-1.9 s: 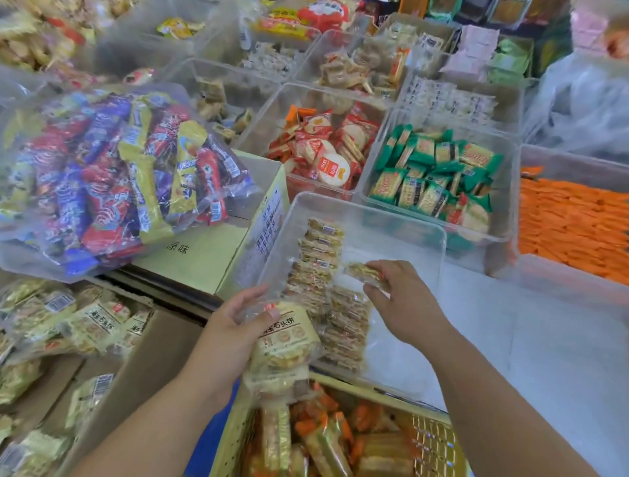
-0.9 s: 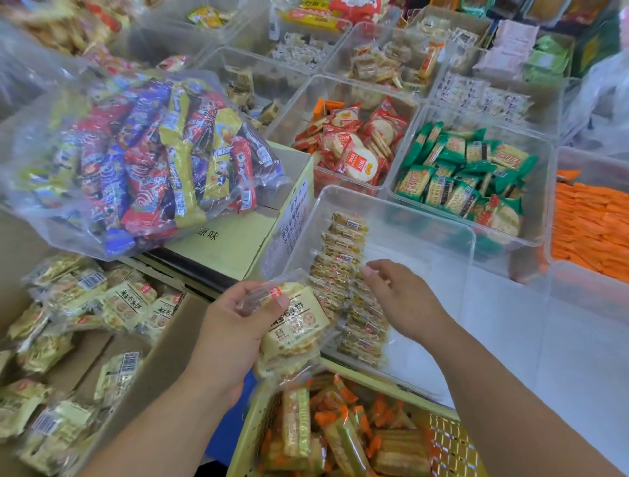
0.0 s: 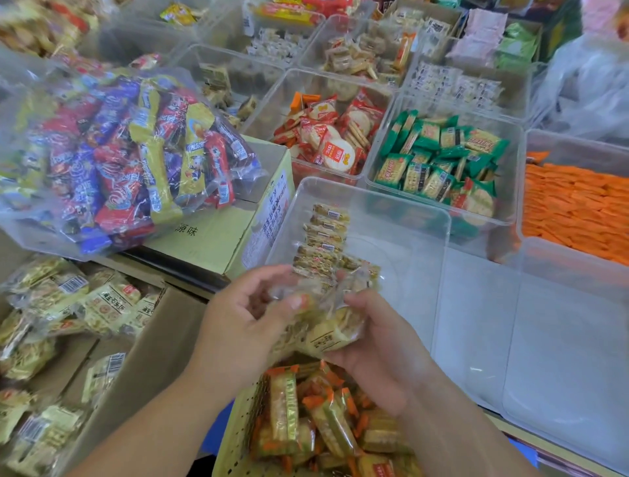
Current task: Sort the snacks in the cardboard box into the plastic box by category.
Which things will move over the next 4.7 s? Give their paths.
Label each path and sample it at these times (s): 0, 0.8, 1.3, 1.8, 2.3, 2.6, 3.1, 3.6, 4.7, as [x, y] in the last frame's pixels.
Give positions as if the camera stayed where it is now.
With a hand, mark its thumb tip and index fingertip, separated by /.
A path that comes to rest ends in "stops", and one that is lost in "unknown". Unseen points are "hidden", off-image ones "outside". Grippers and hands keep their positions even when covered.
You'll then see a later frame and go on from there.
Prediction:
small yellow wrapped biscuit packet: [336, 323] [355, 256] [360, 251] [358, 245] stops
small yellow wrapped biscuit packet: [291, 310] [262, 302] [279, 303] [334, 260] [373, 230] [368, 236] [367, 239] [366, 240] [359, 244]
left hand: [300, 299]/[296, 268] [240, 290]/[244, 272] [256, 282]/[272, 273] [343, 298]/[373, 278] [304, 300]/[264, 257] [303, 308]/[259, 259] stops
right hand: [337, 300]/[318, 291] [361, 248]/[348, 243] [356, 251]/[362, 232] [360, 259]/[321, 266] [373, 238]/[380, 243] [359, 254]/[364, 260] [357, 251]/[370, 232] [374, 254]/[386, 233] [354, 232]/[365, 241]

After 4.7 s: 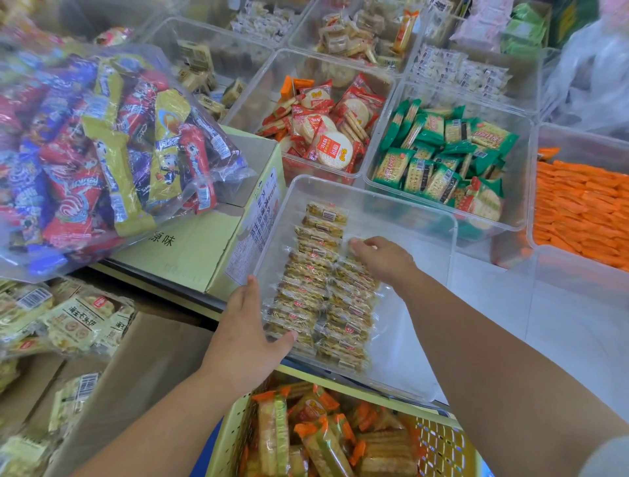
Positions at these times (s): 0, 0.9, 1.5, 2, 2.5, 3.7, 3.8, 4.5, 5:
small yellow wrapped biscuit packet: hidden hidden hidden hidden hidden [110, 424] [161, 413] [294, 328] [376, 219]
small yellow wrapped biscuit packet: hidden hidden hidden hidden hidden outside outside [277, 371] [293, 322]
left hand: [295, 327]/[246, 268] [292, 319]/[246, 270] outside outside outside [26, 403]/[136, 383] [82, 386]/[164, 372] [278, 287]/[284, 302] [274, 294]/[281, 300]
right hand: [352, 236]/[363, 244] [368, 232]/[372, 237] [145, 365]/[176, 326] outside/[43, 427] outside/[50, 431] outside/[120, 415] [166, 428]/[177, 367] [261, 365]/[284, 289] [380, 223]/[378, 219]

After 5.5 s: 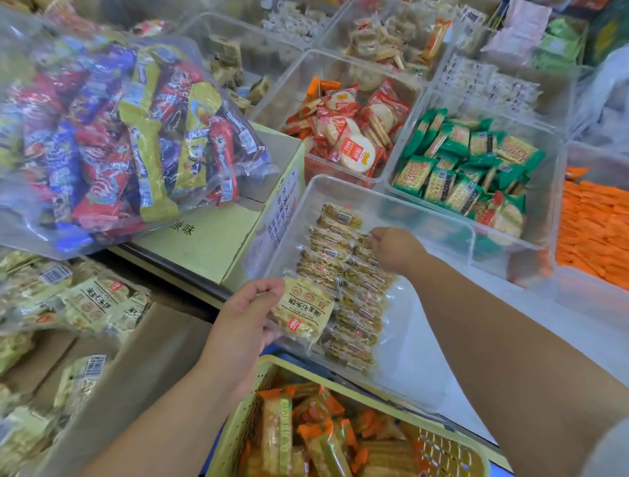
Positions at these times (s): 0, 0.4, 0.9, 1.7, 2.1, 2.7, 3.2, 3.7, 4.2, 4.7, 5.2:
small yellow wrapped biscuit packet: [302, 310] [307, 291] [383, 235] [379, 230] [376, 233] [377, 228] [385, 230] stops
left hand: [280, 293]/[289, 291] [281, 279]/[289, 272] [315, 297]/[292, 258] [306, 327]/[255, 266] [307, 328]/[256, 265] [306, 328]/[256, 264] [191, 388]/[193, 357] outside [20, 424]/[22, 355] outside/[70, 397] outside/[71, 403]
right hand: [371, 236]/[375, 249] [338, 258]/[340, 245] [384, 250]/[386, 224] [389, 229]/[403, 231] [384, 237]/[392, 232] [392, 231]/[409, 234] [262, 303]/[290, 270] outside/[33, 432] outside/[45, 423] outside/[48, 417] outside/[47, 417]

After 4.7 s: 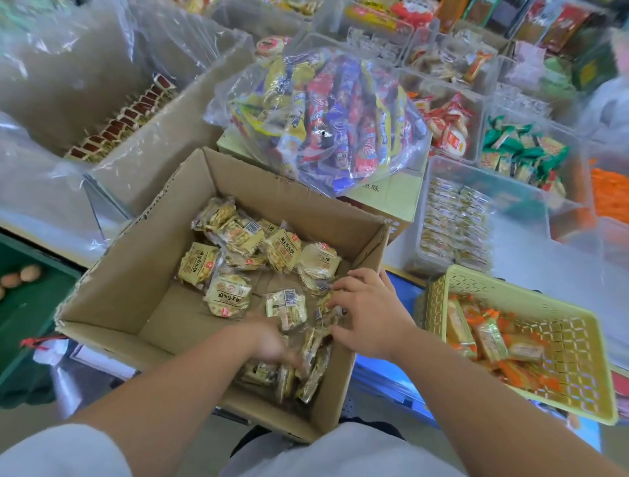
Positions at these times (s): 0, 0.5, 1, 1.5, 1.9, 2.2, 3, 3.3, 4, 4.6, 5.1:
small yellow wrapped biscuit packet: hidden [280, 366] [272, 337] [397, 294] [528, 305] [577, 265] [499, 281] [494, 289] hidden hidden hidden
small yellow wrapped biscuit packet: hidden hidden hidden [380, 338] [483, 335] [495, 283] [474, 270] [477, 268] [515, 277] [541, 265] [543, 254]
small yellow wrapped biscuit packet: hidden hidden hidden hidden [510, 364] [519, 312] [492, 289] [497, 288] [514, 299] [541, 293] [530, 259]
left hand: [308, 365]/[276, 320] [279, 373]/[275, 325] [270, 345]/[252, 309] [430, 332]/[399, 295] [532, 292]/[509, 303] [525, 265]/[512, 269] [482, 252]/[476, 245] [483, 252]/[485, 246] [511, 236]/[505, 262] [567, 259]/[539, 260] [546, 276]/[554, 261]
right hand: [328, 324]/[323, 308] [329, 322]/[324, 307] [332, 322]/[325, 304] [422, 312]/[417, 259] [567, 326]/[540, 291] [580, 277]/[595, 266] [512, 274]/[521, 281] [520, 285]/[520, 293] [547, 288]/[535, 252] [567, 264]/[555, 252] [567, 247]/[558, 248]

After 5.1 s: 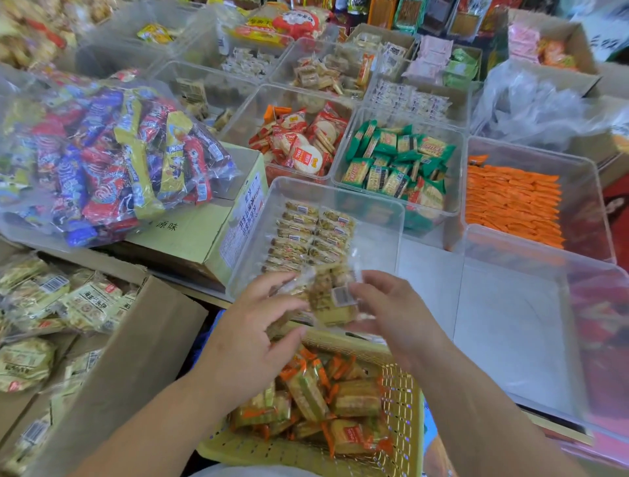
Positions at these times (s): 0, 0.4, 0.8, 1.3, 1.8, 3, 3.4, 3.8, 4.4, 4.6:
small yellow wrapped biscuit packet: [332, 292] [353, 300] [347, 311] stops
small yellow wrapped biscuit packet: [285, 307] [255, 318] [254, 321] [253, 294] [361, 259] [355, 301] stops
left hand: [300, 328]/[310, 307] [242, 298]/[249, 289] [238, 301]/[248, 292] [240, 277]/[245, 260] [310, 298]/[300, 263] [280, 270]/[238, 231] [281, 274]/[249, 229] [272, 258]/[245, 229] [56, 361]/[49, 369] [39, 389]/[33, 368]
right hand: [349, 282]/[338, 285] [377, 293]/[354, 291] [368, 307]/[360, 310] [319, 279]/[331, 306] [365, 266]/[363, 258] [362, 212]/[362, 225] [349, 221]/[350, 226] [347, 219]/[360, 225] [92, 366]/[107, 343] [4, 405]/[32, 382]

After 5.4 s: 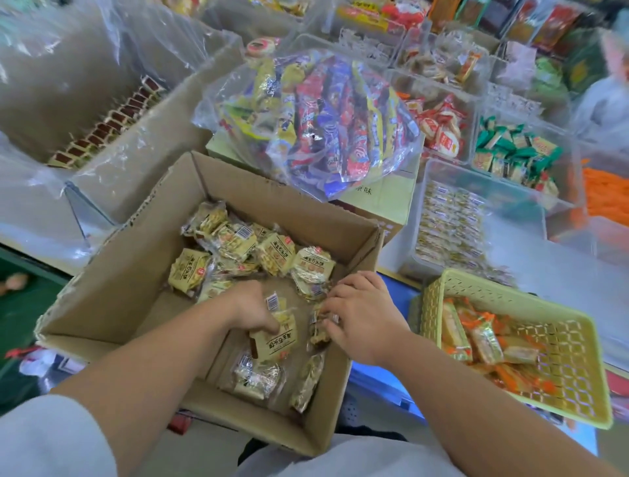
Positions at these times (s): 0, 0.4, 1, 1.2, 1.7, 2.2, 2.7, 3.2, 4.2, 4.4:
small yellow wrapped biscuit packet: [275, 336] [264, 376] [263, 340] [277, 298] [494, 299] [585, 249] [521, 249] [490, 264] [562, 254] [584, 252]
small yellow wrapped biscuit packet: [275, 305] [283, 310] [302, 324] [312, 332] [586, 328] [579, 267] [549, 254] [538, 251] [628, 258] [623, 264]
small yellow wrapped biscuit packet: [258, 377] hidden hidden hidden hidden [499, 296] [487, 285] [484, 284] [495, 258] [524, 258]
left hand: [278, 334]/[261, 318] [267, 378]/[263, 353] [261, 342]/[252, 322] [269, 302]/[266, 283] [479, 294]/[443, 268] [491, 253]/[482, 258] [469, 255]/[460, 247] [477, 255]/[451, 249] [489, 247]/[481, 242] [547, 262]/[507, 252]
right hand: [321, 318]/[326, 316] [322, 317]/[323, 315] [317, 319]/[310, 292] [322, 324]/[312, 260] [474, 305]/[475, 259] [578, 266]/[567, 247] [544, 243]/[520, 245] [510, 265]/[506, 271] [581, 253]/[552, 251] [548, 260]/[543, 248]

